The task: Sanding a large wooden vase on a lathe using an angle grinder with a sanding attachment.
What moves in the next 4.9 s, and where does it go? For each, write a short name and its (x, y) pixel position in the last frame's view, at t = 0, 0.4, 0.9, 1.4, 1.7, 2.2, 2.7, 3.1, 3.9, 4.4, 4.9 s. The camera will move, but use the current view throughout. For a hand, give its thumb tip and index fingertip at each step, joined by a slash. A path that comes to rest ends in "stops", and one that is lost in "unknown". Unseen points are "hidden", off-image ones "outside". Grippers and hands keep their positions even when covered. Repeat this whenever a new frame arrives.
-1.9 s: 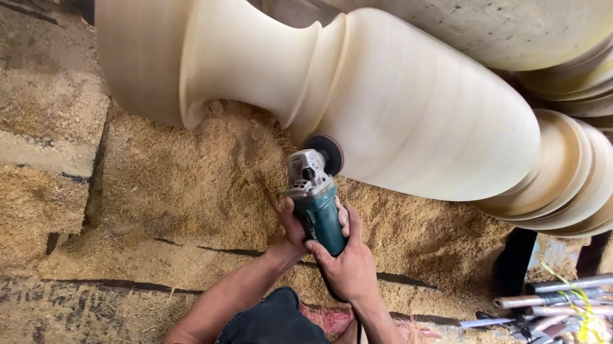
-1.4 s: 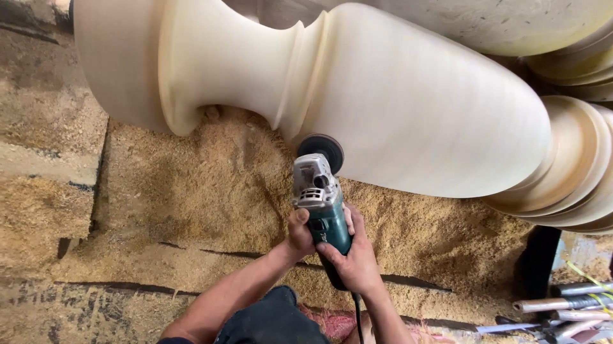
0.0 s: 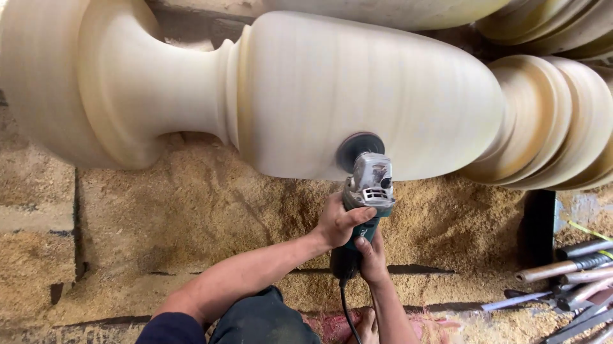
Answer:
teal angle grinder with sanding disc: (361, 204) (394, 203) (441, 208) (334, 191) (219, 195) (189, 174) (200, 174) (196, 172) (195, 171) (179, 168) (196, 165)
left hand: (373, 211)/(381, 196) (422, 204)/(410, 204) (495, 216)/(463, 209) (343, 202)/(347, 196) (203, 188)/(212, 183) (172, 159)/(193, 161) (179, 156)/(201, 162) (169, 145)/(196, 155) (172, 147)/(200, 153) (159, 144)/(181, 154) (172, 136)/(197, 150)
right hand: (359, 239)/(358, 210) (377, 222)/(374, 208) (438, 217)/(412, 206) (333, 220)/(320, 202) (220, 221)/(234, 194) (190, 198)/(209, 185) (191, 198)/(220, 184) (188, 193)/(224, 176) (185, 193)/(221, 174) (179, 194)/(198, 177) (191, 188)/(221, 174)

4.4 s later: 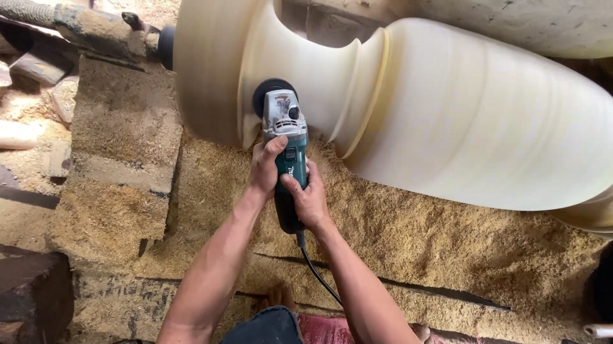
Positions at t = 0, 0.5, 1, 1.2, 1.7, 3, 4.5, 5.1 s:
teal angle grinder with sanding disc: (289, 153) (310, 154) (299, 155) (288, 158) (283, 156) (284, 157) (289, 148) (294, 153)
left hand: (292, 129)/(300, 141) (310, 124)/(324, 141) (302, 134)/(309, 148) (293, 133)/(299, 147) (295, 134)/(297, 142) (312, 141)/(299, 146) (289, 120)/(294, 121) (292, 122)/(305, 139)
right hand: (279, 177)/(293, 164) (295, 174)/(317, 165) (288, 176)/(307, 164) (281, 179)/(295, 165) (281, 175)/(283, 163) (288, 170)/(281, 174) (284, 170)/(294, 156) (287, 172)/(303, 161)

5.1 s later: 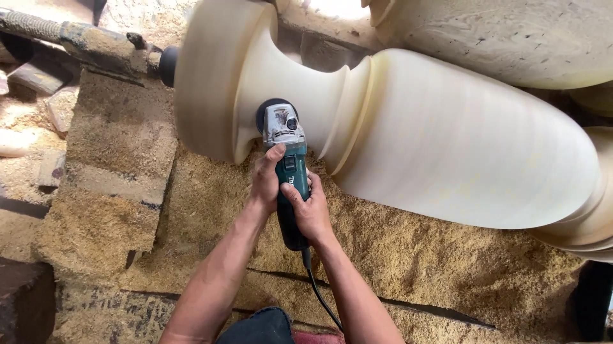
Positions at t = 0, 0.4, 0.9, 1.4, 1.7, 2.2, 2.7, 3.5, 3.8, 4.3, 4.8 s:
teal angle grinder with sanding disc: (290, 165) (303, 166) (295, 160) (297, 175) (307, 181) (299, 190) (294, 228) (303, 218) (303, 217) (308, 215) (303, 217)
left hand: (290, 136)/(301, 153) (305, 135)/(315, 153) (296, 138)/(302, 138) (298, 146)/(311, 163) (308, 153)/(319, 173) (297, 160)/(307, 178) (272, 207)/(316, 221) (284, 193)/(324, 212) (284, 192)/(324, 208) (284, 192)/(327, 204) (283, 191)/(324, 208)
right hand: (283, 184)/(298, 174) (292, 184)/(311, 175) (287, 180)/(303, 169) (285, 192)/(308, 183) (296, 197)/(316, 188) (284, 202)/(316, 195) (273, 250)/(320, 222) (279, 239)/(324, 217) (282, 238)/(324, 216) (290, 238)/(329, 212) (280, 240)/(323, 217)

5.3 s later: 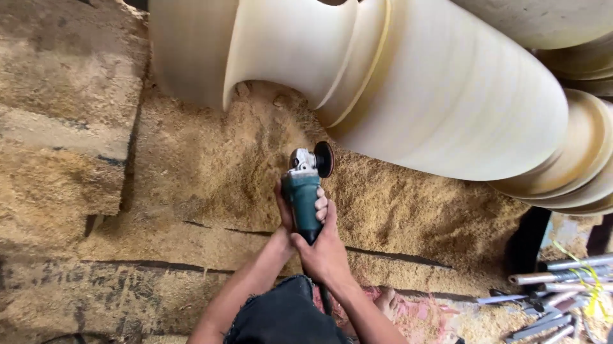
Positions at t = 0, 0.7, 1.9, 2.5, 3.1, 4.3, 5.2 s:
teal angle grinder with sanding disc: (304, 202) (314, 190) (390, 187) (456, 203) (451, 168) (493, 216) (448, 164)
left hand: (279, 181)/(320, 197) (286, 175)/(328, 183) (393, 185)/(398, 170) (480, 195)/(469, 202) (452, 132)/(452, 139) (505, 216)/(495, 205) (432, 143)/(434, 135)
right hand: (292, 236)/(331, 200) (308, 223)/(341, 188) (383, 216)/(398, 191) (438, 221)/(447, 211) (467, 195)/(462, 161) (497, 244)/(491, 216) (464, 198)/(464, 157)

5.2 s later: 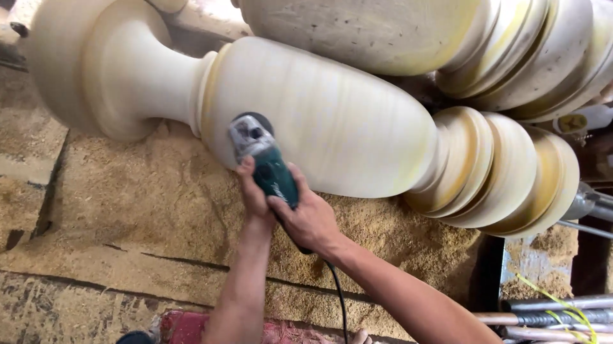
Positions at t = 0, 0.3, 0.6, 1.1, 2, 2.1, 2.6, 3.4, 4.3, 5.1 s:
teal angle grinder with sanding disc: (268, 172) (330, 194) (366, 206) (402, 223) (403, 243) (402, 246) (404, 239) (412, 240) (387, 260) (398, 252)
left hand: (246, 153)/(267, 149) (321, 170)/(335, 176) (369, 187)/(375, 197) (426, 215)/(416, 218) (435, 251)/(418, 243) (430, 259)/(413, 246) (426, 248)/(409, 238) (439, 249)/(418, 239) (366, 237)/(406, 259) (374, 231)/(414, 251)
right hand: (267, 199)/(287, 166) (323, 218)/(340, 188) (355, 230)/(370, 202) (394, 242)/(402, 221) (394, 262)/(401, 244) (386, 264)/(393, 245) (395, 255)/(401, 238) (405, 258)/(408, 240) (375, 285)/(409, 263) (389, 275)/(420, 254)

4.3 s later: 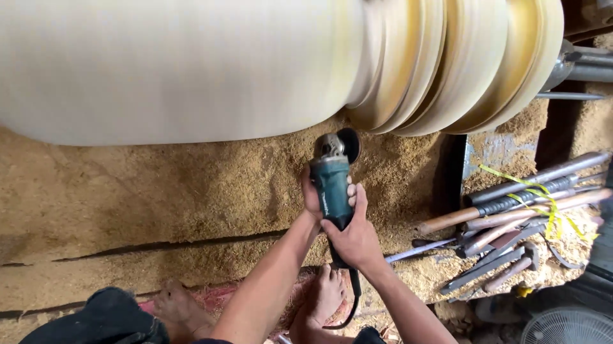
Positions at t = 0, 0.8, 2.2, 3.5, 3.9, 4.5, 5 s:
teal angle grinder with sanding disc: (332, 189) (343, 177) stops
left hand: (305, 168)/(355, 182) (314, 158)/(363, 170) (310, 156)/(359, 163) stops
right hand: (320, 224)/(358, 186) (332, 210)/(368, 174) (339, 205)/(367, 168) (334, 206)/(366, 171) (338, 206)/(368, 168) (341, 205)/(370, 166) (340, 209)/(370, 171)

